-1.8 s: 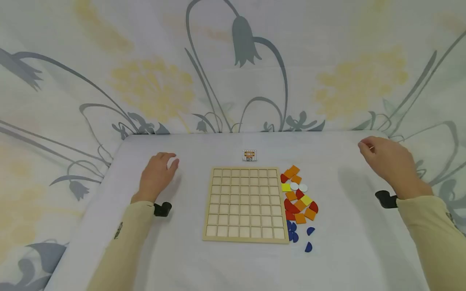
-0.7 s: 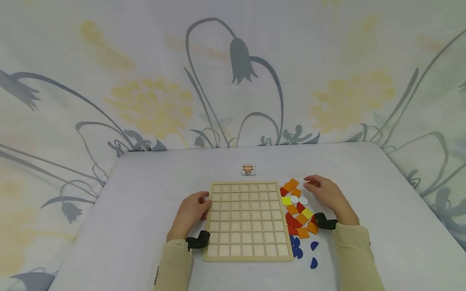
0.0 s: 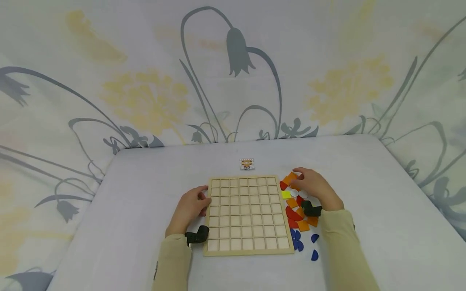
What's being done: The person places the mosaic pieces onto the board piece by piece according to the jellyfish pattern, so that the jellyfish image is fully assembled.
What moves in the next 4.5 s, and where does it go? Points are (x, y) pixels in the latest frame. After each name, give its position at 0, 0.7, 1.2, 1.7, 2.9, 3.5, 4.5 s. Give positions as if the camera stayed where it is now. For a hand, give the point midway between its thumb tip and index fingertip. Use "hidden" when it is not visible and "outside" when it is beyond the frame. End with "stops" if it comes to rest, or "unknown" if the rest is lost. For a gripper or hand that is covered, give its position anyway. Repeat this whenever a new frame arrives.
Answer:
red quarter-circle tile: (283, 186) (284, 184) (282, 180) (256, 180) (225, 189) stops
right hand: (293, 177) (284, 184) (282, 180) (257, 178) (227, 186) (227, 189) (230, 182)

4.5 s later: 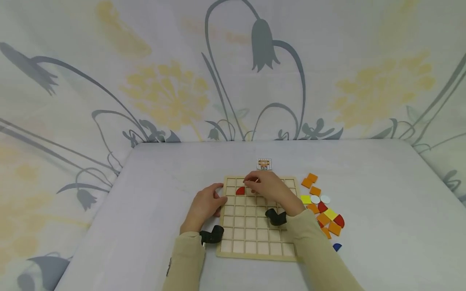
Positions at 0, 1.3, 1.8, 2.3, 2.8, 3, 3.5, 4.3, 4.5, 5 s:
orange square tile: (312, 178) (312, 178) (312, 177) (309, 175) (288, 175) (279, 175) (265, 182) (250, 190) stops
right hand: (246, 183) (315, 172) (312, 176) (309, 170) (289, 170) (280, 172) (264, 178) (252, 187) stops

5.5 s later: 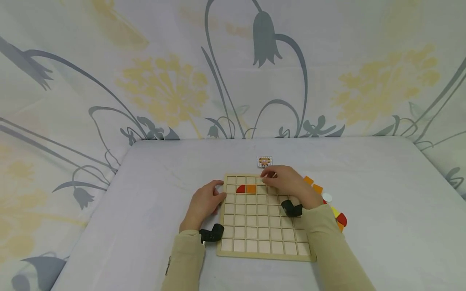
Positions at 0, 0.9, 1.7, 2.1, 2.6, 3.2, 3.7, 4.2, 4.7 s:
orange square tile: (309, 180) (309, 180) (307, 180) (306, 180) (301, 177) (287, 180) (274, 181) (266, 185) (263, 187)
right hand: (264, 178) (299, 170) (306, 180) (305, 175) (299, 173) (284, 175) (272, 178) (266, 182) (264, 183)

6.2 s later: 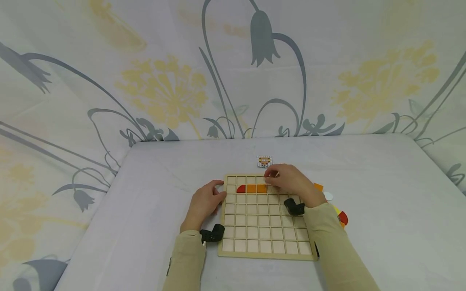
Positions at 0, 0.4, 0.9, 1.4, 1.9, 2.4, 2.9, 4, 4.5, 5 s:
orange square tile: (318, 188) (318, 188) (318, 188) (318, 188) (318, 188) (318, 188) (307, 183) (279, 187) (272, 187) (272, 188)
right hand: (266, 179) (271, 172) (296, 171) (313, 176) (317, 186) (316, 183) (305, 177) (281, 182) (275, 184) (273, 187)

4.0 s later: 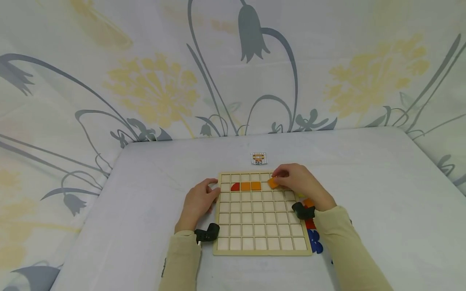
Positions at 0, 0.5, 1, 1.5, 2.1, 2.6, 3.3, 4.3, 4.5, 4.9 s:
red quarter-circle tile: (319, 199) (319, 199) (319, 199) (319, 199) (319, 199) (319, 199) (319, 200) (319, 195) (319, 190) (310, 185)
right hand: (275, 179) (268, 181) (267, 184) (267, 181) (294, 170) (311, 187) (318, 197) (320, 197) (318, 192) (308, 189)

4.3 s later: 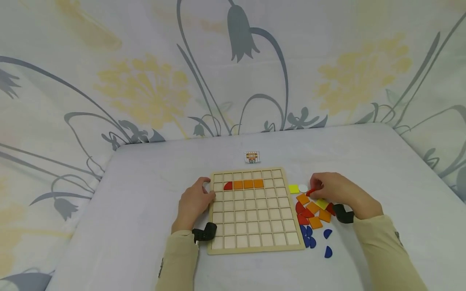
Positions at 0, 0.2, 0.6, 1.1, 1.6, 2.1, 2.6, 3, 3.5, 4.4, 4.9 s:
red quarter-circle tile: (311, 192) (311, 186) (302, 182) (288, 179) (277, 181) (271, 183) stops
right hand: (312, 194) (310, 189) (300, 186) (285, 182) (274, 176) (270, 178) (269, 180) (269, 181) (278, 172) (294, 182) (293, 187)

